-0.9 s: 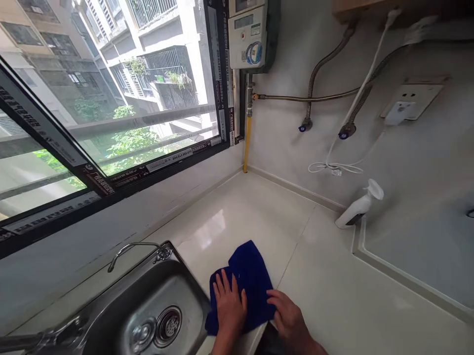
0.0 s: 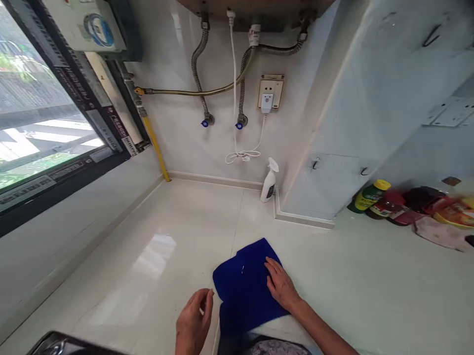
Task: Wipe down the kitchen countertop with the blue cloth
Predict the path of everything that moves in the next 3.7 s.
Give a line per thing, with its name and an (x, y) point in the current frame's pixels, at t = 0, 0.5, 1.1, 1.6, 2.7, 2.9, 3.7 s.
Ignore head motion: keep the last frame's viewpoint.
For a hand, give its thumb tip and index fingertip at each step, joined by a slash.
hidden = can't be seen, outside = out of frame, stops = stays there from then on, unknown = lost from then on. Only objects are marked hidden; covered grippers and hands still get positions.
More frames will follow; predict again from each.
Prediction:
blue cloth: (247, 288) (250, 284) (249, 286) (246, 284) (261, 247) (249, 234) (200, 266)
left hand: (213, 294)/(213, 298) (225, 261)/(225, 262) (219, 281)/(213, 273) (226, 265)/(224, 254) (157, 295)/(141, 292) (157, 298)/(141, 293) (157, 301)/(142, 295)
right hand: (270, 275)/(263, 263) (270, 279)/(263, 261) (263, 289)/(252, 273) (261, 276)/(253, 260) (261, 237)/(268, 226) (249, 225)/(255, 216) (200, 260)/(206, 242)

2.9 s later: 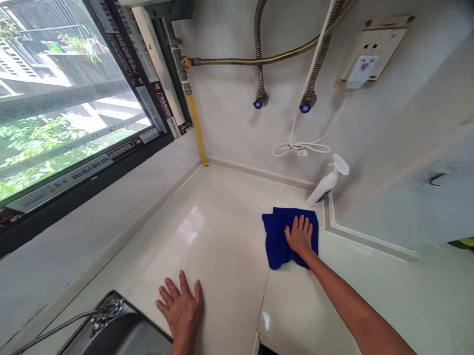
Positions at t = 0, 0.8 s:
blue cloth: (287, 237) (233, 260)
right hand: (288, 228)/(297, 218) (234, 254)/(240, 236)

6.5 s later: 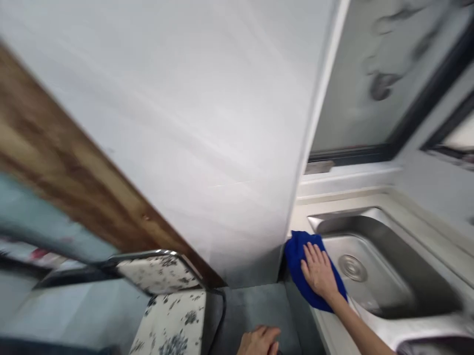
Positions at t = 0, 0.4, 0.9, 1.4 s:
blue cloth: (311, 269) (324, 285) outside hidden
right hand: (303, 260)/(304, 245) (319, 296)/(322, 273) outside unknown

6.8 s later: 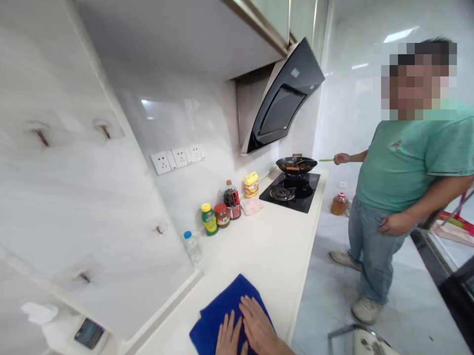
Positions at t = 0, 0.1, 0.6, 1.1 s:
blue cloth: (230, 319) (231, 320) (228, 304) (231, 272)
left hand: (239, 338)/(241, 319) (238, 336)/(237, 314) (238, 311)/(236, 291) (236, 274)/(235, 260)
right hand: (249, 323)/(239, 306) (253, 320)/(243, 302) (252, 307)/(243, 284) (239, 270)/(241, 255)

